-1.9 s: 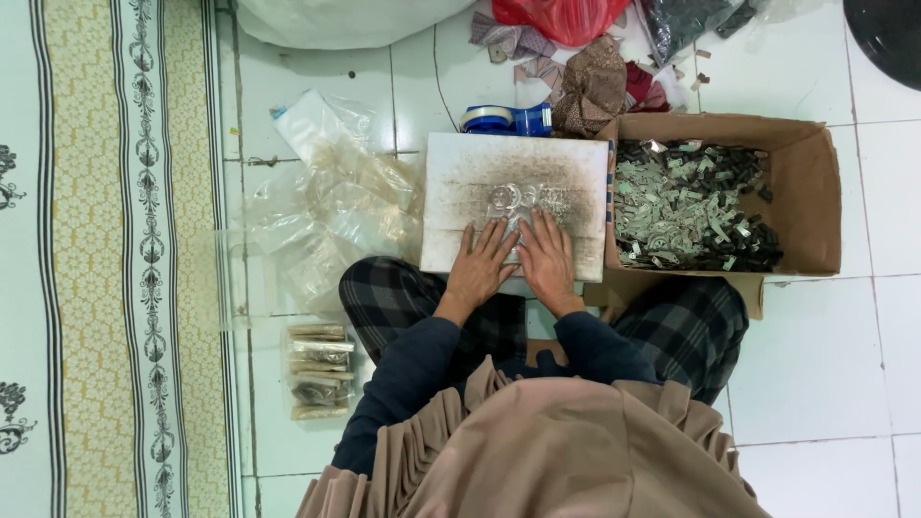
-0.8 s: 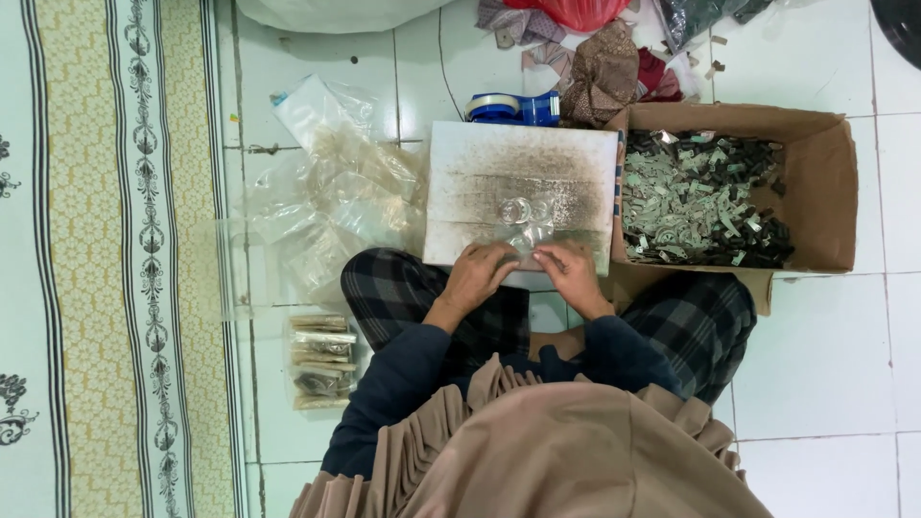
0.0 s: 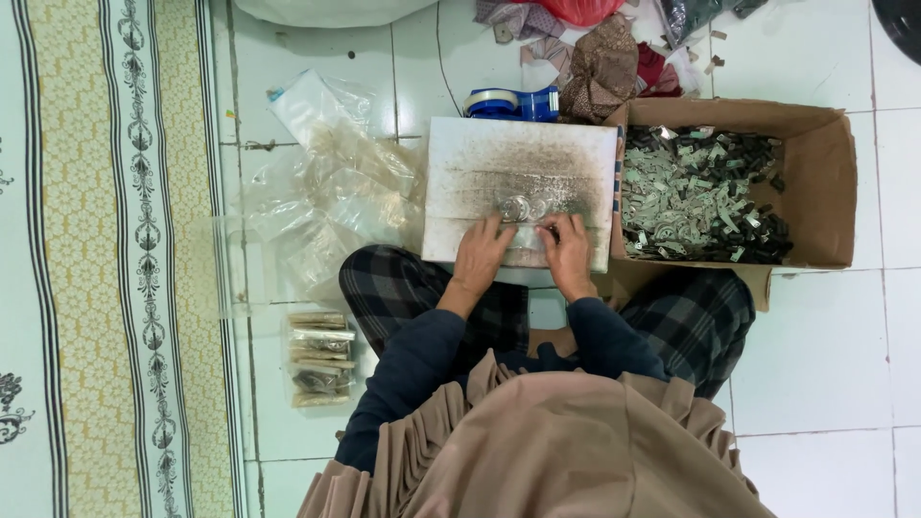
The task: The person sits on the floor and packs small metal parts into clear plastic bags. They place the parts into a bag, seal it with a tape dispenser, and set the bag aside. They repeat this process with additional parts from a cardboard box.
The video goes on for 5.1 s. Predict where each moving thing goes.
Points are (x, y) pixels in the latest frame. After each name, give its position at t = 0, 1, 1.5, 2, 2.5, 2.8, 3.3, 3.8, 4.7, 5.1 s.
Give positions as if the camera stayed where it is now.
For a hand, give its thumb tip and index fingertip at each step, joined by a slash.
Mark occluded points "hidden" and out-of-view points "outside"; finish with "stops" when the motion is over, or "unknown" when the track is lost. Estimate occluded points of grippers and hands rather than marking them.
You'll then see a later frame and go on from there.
left hand: (506, 233)/(512, 228) (505, 243)/(502, 239) (492, 232)/(502, 227) (501, 243)/(501, 232) (505, 223)/(489, 224) (503, 224)/(504, 219) (505, 226)/(509, 224) (502, 220)/(508, 219) stops
right hand: (536, 229)/(546, 225) (533, 240)/(534, 237) (542, 232)/(541, 225) (539, 239)/(542, 228) (538, 221)/(549, 222) (540, 221)/(555, 221) (562, 143)/(567, 143) (543, 97)/(537, 90) (539, 91)/(537, 93) (569, 89)/(575, 66)

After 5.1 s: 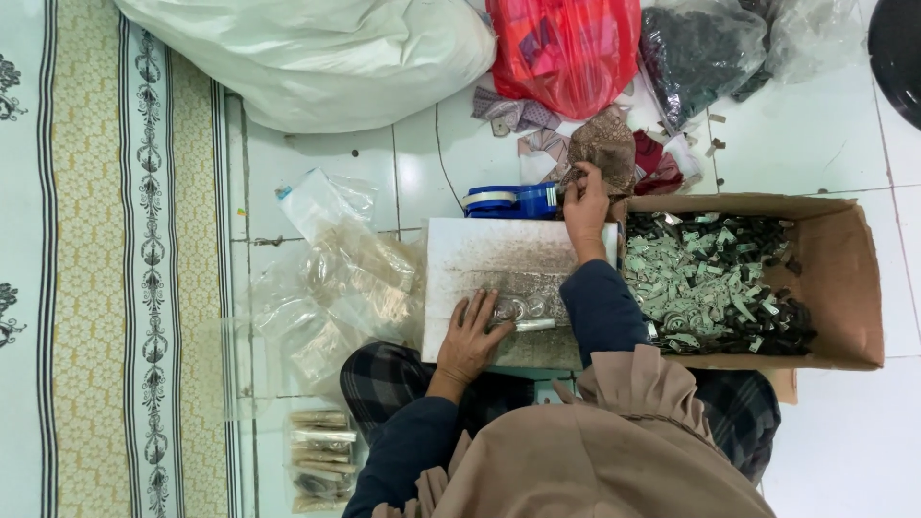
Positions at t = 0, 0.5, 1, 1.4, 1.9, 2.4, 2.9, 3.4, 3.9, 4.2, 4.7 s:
clear plastic bag of metal parts: (524, 314) (525, 312) (525, 317) (523, 320) (515, 328) (518, 331) (508, 335) (406, 442) (321, 511) (307, 514) (310, 507)
left hand: (503, 327)/(512, 325) (506, 326)/(513, 323) (506, 330)/(515, 326) (507, 331)/(515, 326) (506, 335)/(514, 330) (506, 337)/(514, 329) (485, 351)/(500, 342) (404, 428)/(391, 409) (321, 496)/(309, 484) (308, 503)/(292, 487) (367, 428)/(361, 410)
right hand: (575, 184)/(580, 165) (565, 189)/(573, 167) (592, 190)/(608, 168) (542, 318)/(538, 265) (537, 325)/(517, 282) (530, 328)/(541, 267) (526, 328)/(540, 312) (423, 430)/(428, 404) (358, 493)/(341, 467) (357, 508)/(337, 484) (402, 444)/(389, 426)

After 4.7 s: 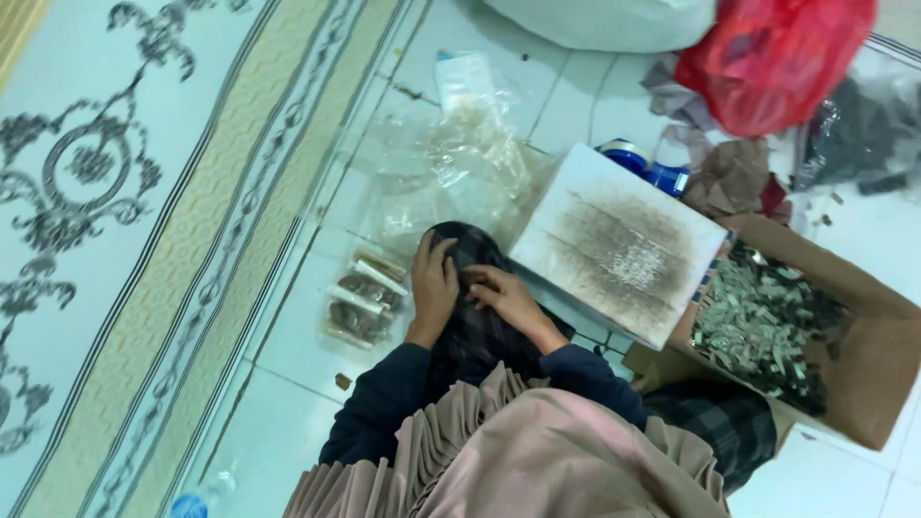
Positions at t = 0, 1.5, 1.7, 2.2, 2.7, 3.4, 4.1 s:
brown patterned cloth: (730, 178) (775, 171) (873, 204) (642, 356) (626, 327) (630, 324) (589, 316)
left hand: (446, 259)/(452, 239) (616, 259)/(632, 244) (618, 264)/(631, 250) (656, 309)/(656, 289) (656, 315)/(651, 294) (664, 309)/(652, 293) (612, 299)/(590, 270)
right hand: (471, 285)/(463, 268) (835, 174)/(845, 156) outside (727, 343)/(715, 292) (692, 339)/(651, 327) (693, 344)/(641, 337) (701, 314)/(644, 312)

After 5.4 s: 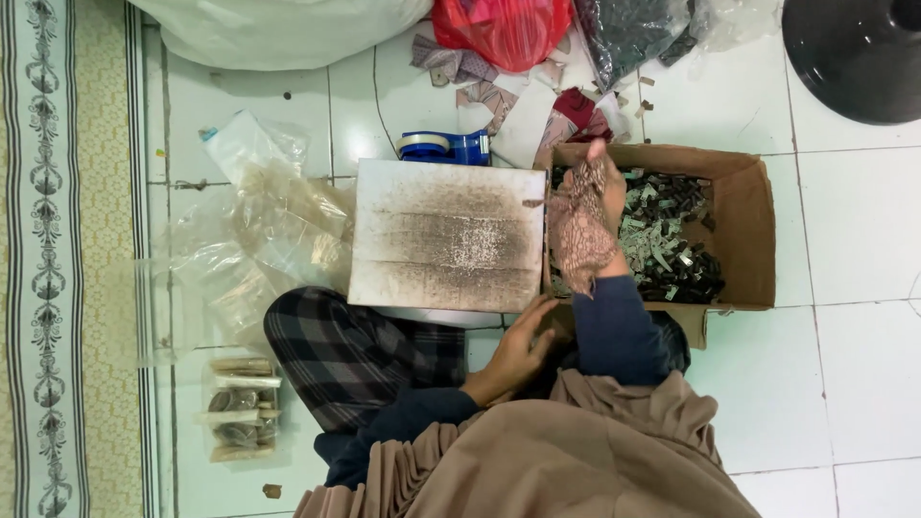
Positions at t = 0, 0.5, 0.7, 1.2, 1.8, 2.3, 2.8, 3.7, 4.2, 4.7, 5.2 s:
brown patterned cloth: (581, 226) (559, 107) (548, 106) stops
left hand: (551, 331)/(557, 299) (518, 315)/(527, 300) (519, 312)/(529, 299) (588, 267)/(603, 257) (583, 282)/(573, 245) (588, 283)/(579, 253) (583, 274)/(577, 257) (581, 253)/(575, 243) (569, 218)/(567, 207) (566, 221)/(566, 202) (566, 196)/(568, 192)
right hand: (614, 152)/(590, 178) (603, 56)/(622, 30) (598, 83)/(613, 58) (668, 226)/(665, 219) (610, 271)/(622, 253) (605, 273)/(615, 251) (602, 271)/(612, 247) (608, 278)/(612, 254) (600, 278)/(604, 254) (603, 281)/(606, 264) (601, 280)/(603, 263)

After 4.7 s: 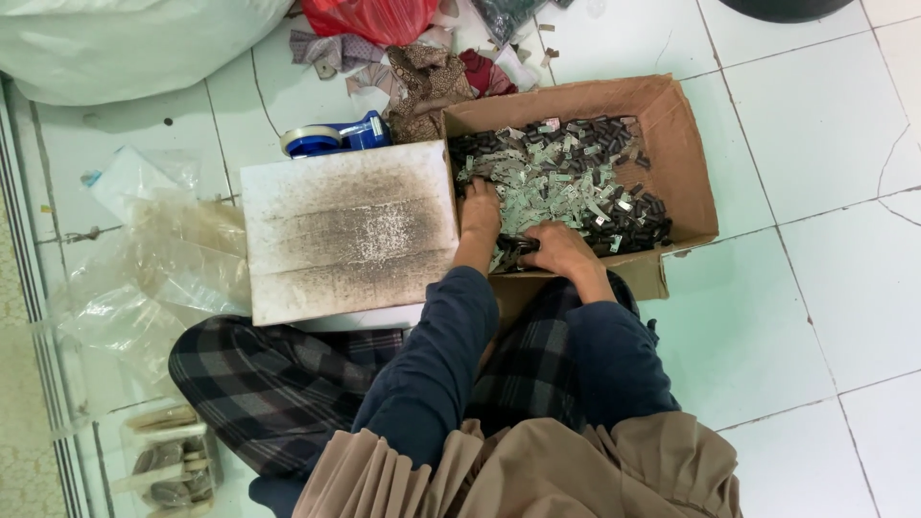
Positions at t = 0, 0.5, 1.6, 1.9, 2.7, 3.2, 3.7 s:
left hand: (493, 207)/(488, 188) (482, 181)/(483, 177) (495, 231)/(497, 221) (493, 224)/(498, 210) (490, 217)/(498, 180) (503, 224)/(499, 211) (510, 231)/(515, 202)

